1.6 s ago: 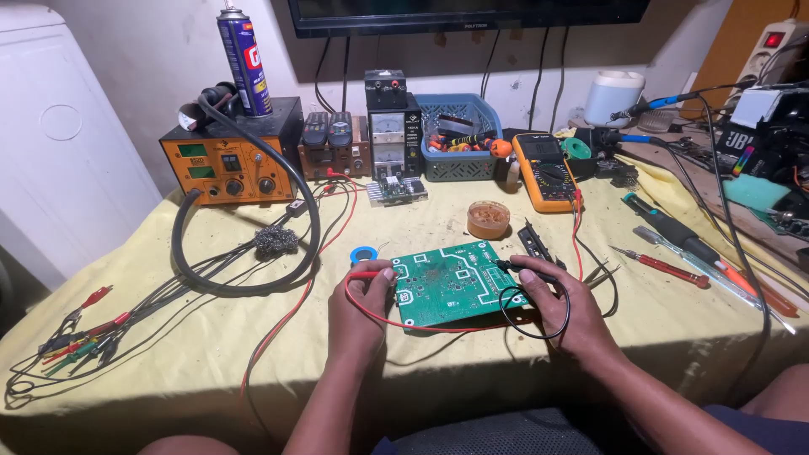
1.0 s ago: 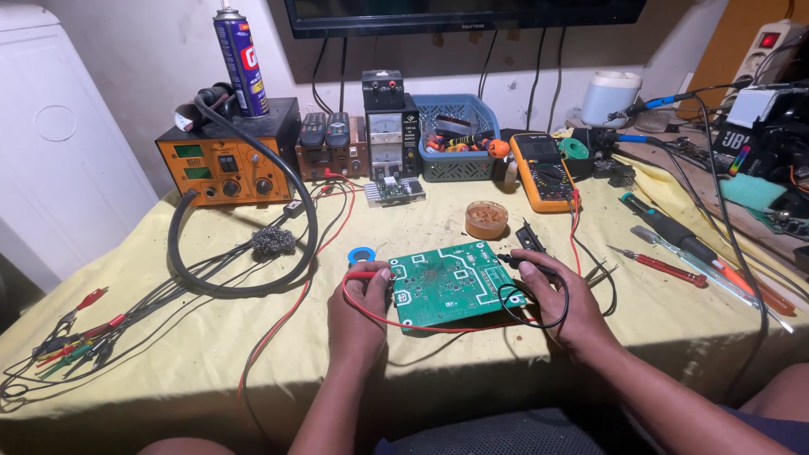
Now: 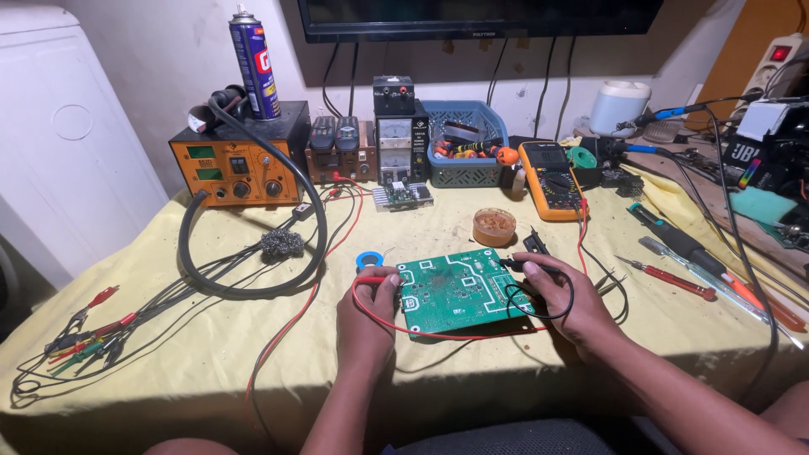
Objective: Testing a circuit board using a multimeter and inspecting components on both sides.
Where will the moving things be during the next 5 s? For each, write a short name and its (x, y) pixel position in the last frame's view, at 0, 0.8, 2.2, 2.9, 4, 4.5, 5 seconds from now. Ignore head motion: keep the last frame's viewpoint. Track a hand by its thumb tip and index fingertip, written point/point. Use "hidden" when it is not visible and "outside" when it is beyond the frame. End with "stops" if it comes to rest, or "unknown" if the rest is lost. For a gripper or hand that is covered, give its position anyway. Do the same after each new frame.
black multimeter probe: (531, 267) (534, 272) (520, 278) (510, 267) (523, 259) (501, 267) (506, 269)
right hand: (525, 262)/(516, 251) (531, 270)/(516, 267) (512, 281)/(498, 265) (498, 266)/(488, 250) (516, 258)/(504, 246) (496, 263)/(483, 251) (503, 265)/(493, 254)

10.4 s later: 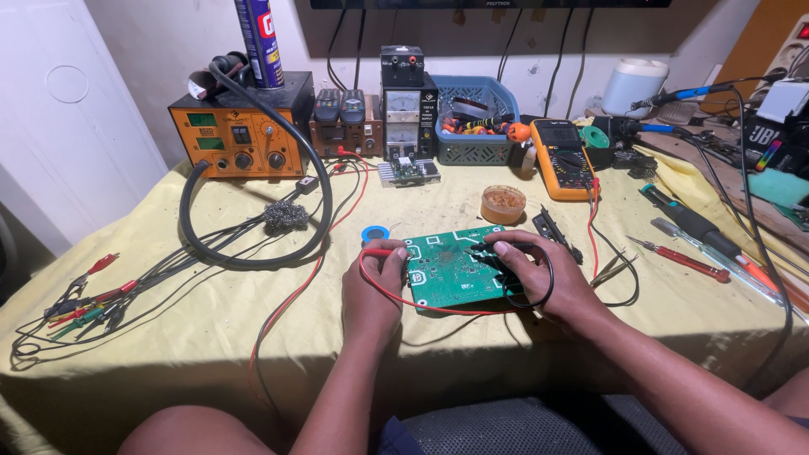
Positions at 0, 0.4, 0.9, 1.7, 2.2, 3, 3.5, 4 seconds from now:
black multimeter probe: (502, 248) (500, 249) (496, 251) (493, 251) (482, 252) stops
right hand: (496, 245)/(485, 234) (493, 245)/(482, 235) (490, 247)/(478, 238) (487, 246)/(475, 236) (477, 247)/(462, 235) stops

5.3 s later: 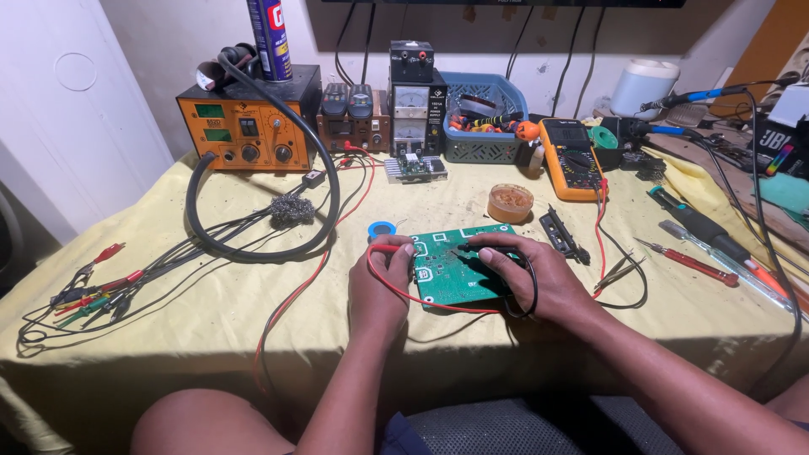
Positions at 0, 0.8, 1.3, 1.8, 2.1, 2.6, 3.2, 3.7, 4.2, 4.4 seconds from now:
black multimeter probe: (488, 252) (485, 253) (485, 249) (487, 262) (572, 245) (572, 257) (562, 266) stops
right hand: (477, 246)/(464, 230) (474, 249)/(461, 234) (477, 245)/(462, 232) (483, 261)/(466, 244) (560, 242)/(548, 223) (565, 263)/(562, 234) (553, 270)/(550, 246) stops

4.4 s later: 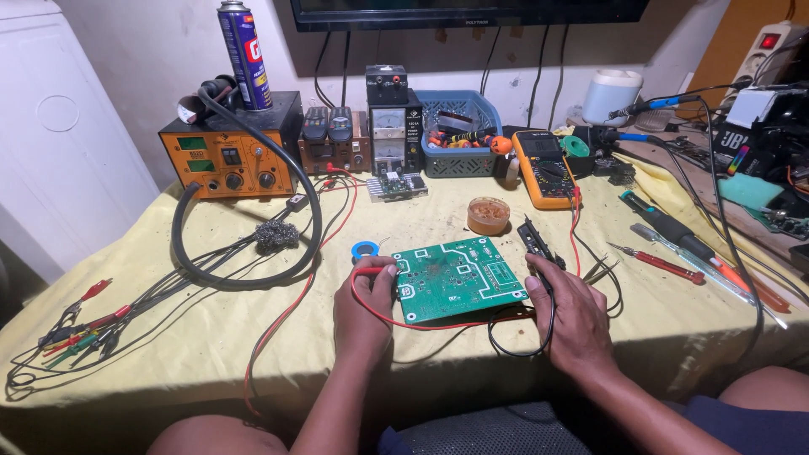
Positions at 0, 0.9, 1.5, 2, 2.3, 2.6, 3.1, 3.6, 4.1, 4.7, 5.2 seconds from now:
red multimeter probe: (369, 269) (368, 269) (366, 268) (353, 268) (348, 269) (343, 268) (351, 268) (344, 291) stops
left hand: (390, 268)/(401, 273) (390, 267)/(401, 271) (390, 264)/(401, 268) (367, 256)/(384, 257) (365, 252)/(378, 262) (358, 251)/(366, 259) (376, 259)/(379, 256) (372, 250)/(388, 268) (354, 241)/(391, 271) (363, 248)/(393, 276) (366, 251)/(394, 276)

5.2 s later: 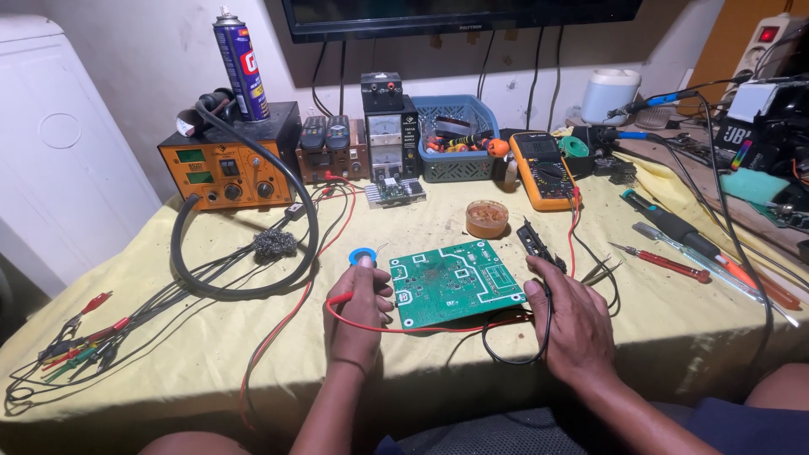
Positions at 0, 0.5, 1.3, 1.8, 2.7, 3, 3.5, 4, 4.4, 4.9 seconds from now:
left hand: (363, 258)/(391, 282) (364, 258)/(390, 282) (370, 263)/(391, 284) (372, 263)/(392, 284) (371, 263)/(391, 283) (372, 263)/(391, 283) (374, 255)/(391, 281) (385, 271)/(391, 271) (384, 270)/(384, 267) (367, 268)/(384, 257)
right hand: (530, 284)/(528, 259) (526, 287)/(523, 271) (526, 287)/(522, 271) (525, 288)/(522, 271) (525, 288)/(522, 272) (525, 287)/(522, 273) (524, 289)/(522, 272) (525, 290)/(522, 275) (526, 289)/(526, 263) (518, 293)/(518, 264)

